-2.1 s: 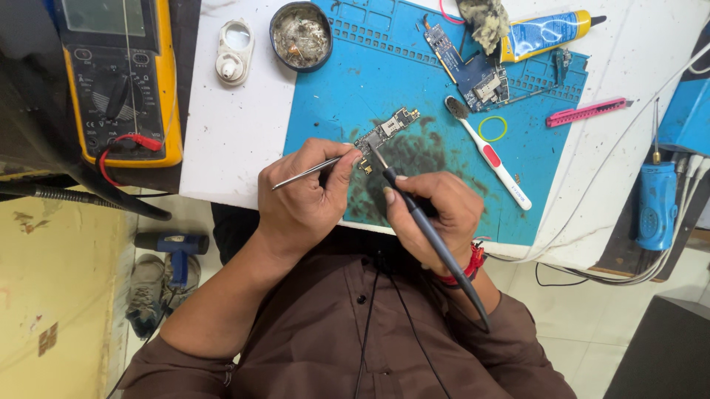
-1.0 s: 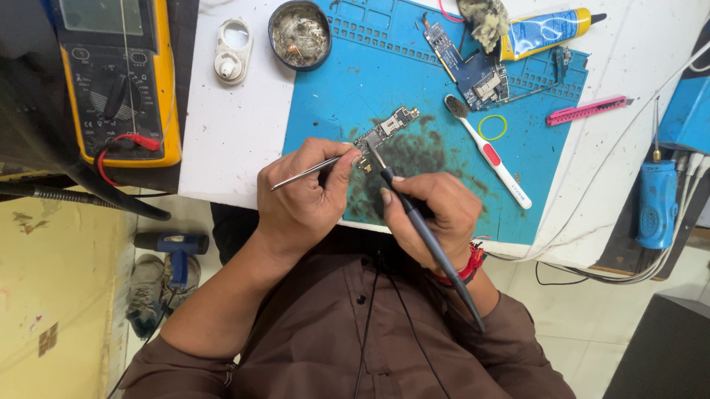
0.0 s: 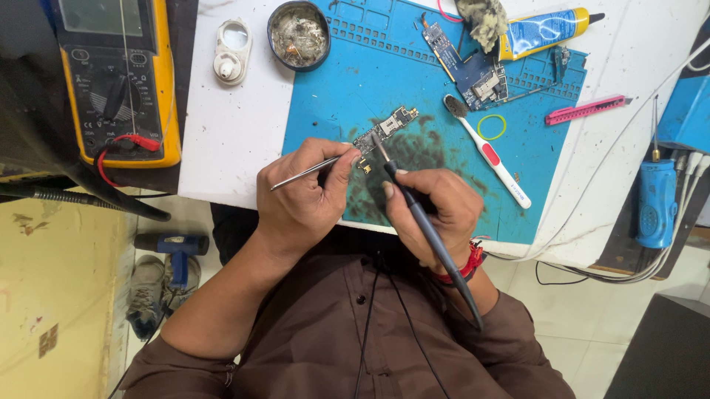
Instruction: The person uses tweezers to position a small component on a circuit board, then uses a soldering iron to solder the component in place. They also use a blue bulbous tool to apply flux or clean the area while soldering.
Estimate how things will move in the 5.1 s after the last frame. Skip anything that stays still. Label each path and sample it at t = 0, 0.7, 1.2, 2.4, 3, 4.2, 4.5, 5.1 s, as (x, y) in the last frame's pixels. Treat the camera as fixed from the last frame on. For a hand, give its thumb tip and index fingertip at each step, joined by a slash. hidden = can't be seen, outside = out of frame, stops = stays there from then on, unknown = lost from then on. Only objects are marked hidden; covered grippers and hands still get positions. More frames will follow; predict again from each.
metal tweezers: (313, 170) (312, 169) (309, 166) (311, 141) stops
dark soldering iron: (423, 219) (433, 214) (421, 168) (441, 195) stops
left hand: (356, 152)/(343, 153) (357, 151)/(341, 152) (355, 151)/(340, 144) (356, 129)/(349, 130) stops
right hand: (388, 187)/(401, 177) (399, 185)/(407, 170) (401, 142)/(408, 111) (403, 171)/(412, 161) stops

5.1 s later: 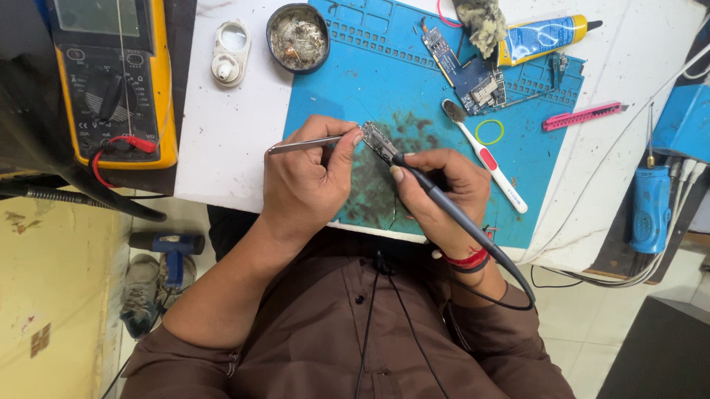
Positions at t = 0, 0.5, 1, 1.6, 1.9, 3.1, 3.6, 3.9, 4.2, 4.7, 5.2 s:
metal tweezers: (312, 143) (312, 142) (312, 143) (312, 143) (312, 142) (311, 143) (311, 142) (311, 143) (311, 143) (312, 143) (289, 143)
dark soldering iron: (438, 197) (437, 199) (436, 202) (439, 200) (439, 203) (442, 199) (439, 202) (441, 200) (438, 202) (458, 204) (419, 221)
left hand: (358, 130)/(348, 133) (357, 131)/(348, 134) (359, 130)/(350, 133) (357, 131)/(350, 134) (357, 131)/(350, 134) (357, 130)/(350, 131) (358, 130)/(348, 131) (356, 130)/(349, 133) (357, 130)/(349, 133) (357, 130)/(348, 131) (342, 129)/(335, 125)
right hand: (399, 170)/(409, 160) (398, 172)/(407, 162) (398, 173)/(408, 164) (401, 172)/(410, 162) (400, 173)/(409, 163) (402, 171)/(410, 163) (400, 173)/(409, 165) (400, 172)/(410, 162) (400, 173)/(410, 163) (417, 163)/(421, 146) (389, 182)/(395, 158)

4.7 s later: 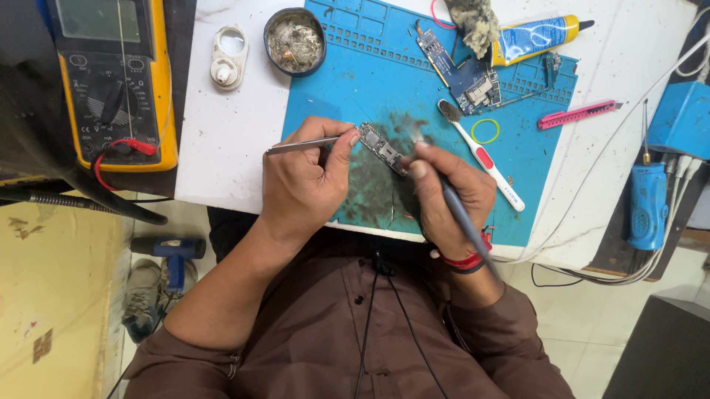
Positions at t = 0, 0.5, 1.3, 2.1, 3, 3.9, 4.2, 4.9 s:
metal tweezers: (309, 144) (287, 144) (263, 155) (317, 153) (316, 152) (317, 152) (316, 152) (318, 147)
dark soldering iron: (454, 203) (416, 220) (410, 195) (459, 201) stops
left hand: (354, 131)/(345, 132) (339, 130)/(332, 126) (311, 139)/(307, 132) (364, 142)/(354, 143) stops
right hand: (413, 163)/(417, 146) (386, 182)/(391, 158) (389, 183)/(383, 147) (416, 175)/(426, 166) (410, 174)/(417, 165) stops

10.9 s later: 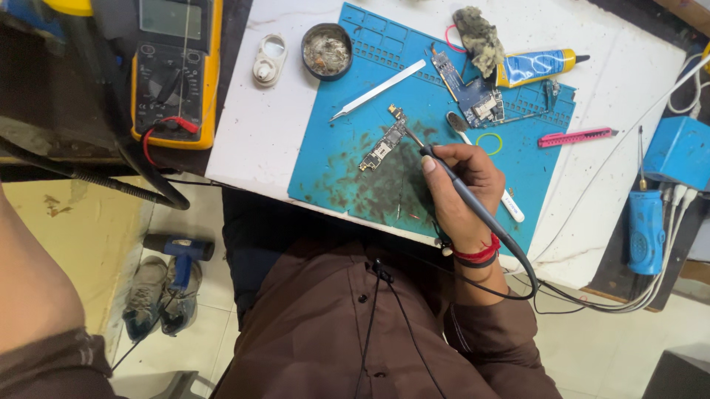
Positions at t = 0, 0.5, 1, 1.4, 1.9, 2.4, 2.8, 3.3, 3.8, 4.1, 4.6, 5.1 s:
dark soldering iron: (464, 193) (461, 177) (438, 95) (424, 93) (440, 101) (487, 186) (483, 204) (462, 210) (451, 211) (449, 211) (447, 213) (454, 210)
blue bulbous tool: hidden (299, 80) (319, 62) (324, 62) (328, 55) (311, 56) (367, 129) (383, 151) stops
right hand: (429, 162)/(436, 151) (425, 147)/(437, 130) (383, 73)/(386, 65) (370, 74)/(377, 67) (395, 71)/(399, 64) (460, 155)/(467, 142) (457, 177)/(466, 164) (435, 186)/(445, 174) (423, 183)/(433, 175) stops

